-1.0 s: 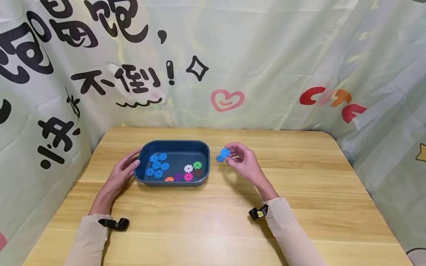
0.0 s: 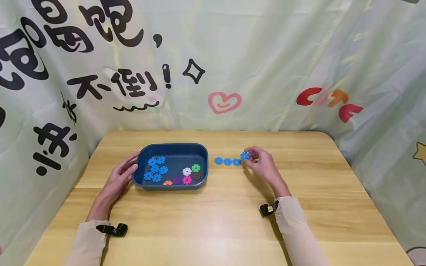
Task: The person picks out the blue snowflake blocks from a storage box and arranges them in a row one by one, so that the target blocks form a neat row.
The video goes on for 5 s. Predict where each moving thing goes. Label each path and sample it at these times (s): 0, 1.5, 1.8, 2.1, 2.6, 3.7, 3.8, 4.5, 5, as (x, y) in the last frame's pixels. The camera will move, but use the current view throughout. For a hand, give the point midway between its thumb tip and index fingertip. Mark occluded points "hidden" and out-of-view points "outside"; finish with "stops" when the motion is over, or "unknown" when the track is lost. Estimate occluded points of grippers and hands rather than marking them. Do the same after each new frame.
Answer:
right hand: (249, 156) (249, 162) (248, 157) (243, 154) (230, 155) (181, 157) (176, 158) (166, 164) (164, 167)

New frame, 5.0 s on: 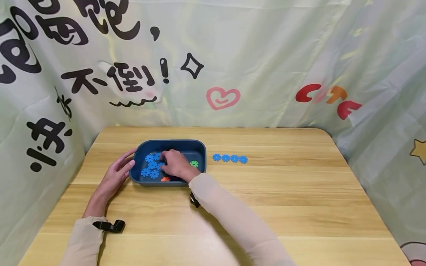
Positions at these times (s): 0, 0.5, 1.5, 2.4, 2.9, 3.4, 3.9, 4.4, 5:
blue snowflake block: (160, 166) (162, 165) (169, 153) (182, 153) (193, 153) (205, 154) (218, 156) (231, 153) (247, 153)
right hand: (162, 164) (165, 163) (170, 153) (183, 154) (195, 154) (208, 155) (221, 157) (234, 154) (250, 154)

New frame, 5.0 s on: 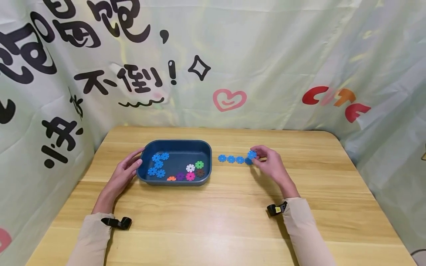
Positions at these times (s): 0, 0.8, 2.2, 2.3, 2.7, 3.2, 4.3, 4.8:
blue snowflake block: (252, 154) (258, 162) stops
right hand: (256, 155) (262, 163) (223, 154) (215, 155) (189, 159) (170, 163) (163, 174) (165, 167)

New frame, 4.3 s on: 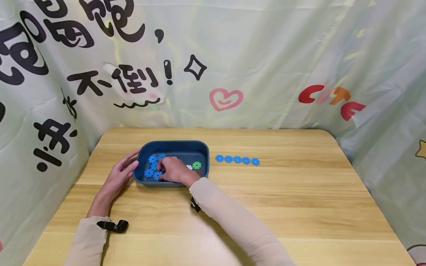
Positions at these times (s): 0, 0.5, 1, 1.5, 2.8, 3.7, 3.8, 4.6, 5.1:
blue snowflake block: (158, 175) (158, 170) (165, 162) (173, 159) (195, 153) (224, 153) (227, 153) (256, 150) (266, 152)
right hand: (160, 175) (162, 168) (167, 160) (175, 160) (198, 153) (228, 153) (230, 153) (259, 151) (271, 153)

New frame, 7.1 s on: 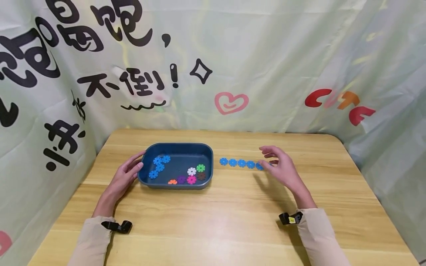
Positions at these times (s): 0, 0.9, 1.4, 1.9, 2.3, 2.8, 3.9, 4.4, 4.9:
blue snowflake block: (166, 160) (166, 160) (166, 160) (166, 160) (166, 160) (167, 160) (168, 163) (172, 156) (178, 153)
right hand: (263, 156) (209, 154) (186, 156) (174, 156) (171, 158) (169, 161) (173, 161) (174, 156) (179, 152)

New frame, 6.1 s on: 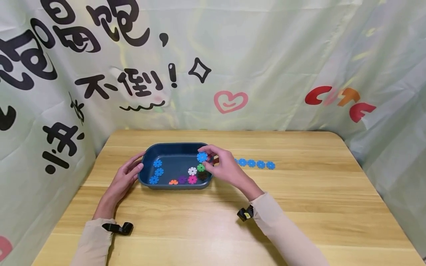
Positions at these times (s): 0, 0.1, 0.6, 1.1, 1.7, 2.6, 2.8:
blue snowflake block: (202, 157) (206, 157) (220, 158) (236, 159) (253, 159) (273, 156) (277, 157)
right hand: (203, 159) (207, 158) (221, 160) (238, 160) (255, 159) (275, 157) (279, 158)

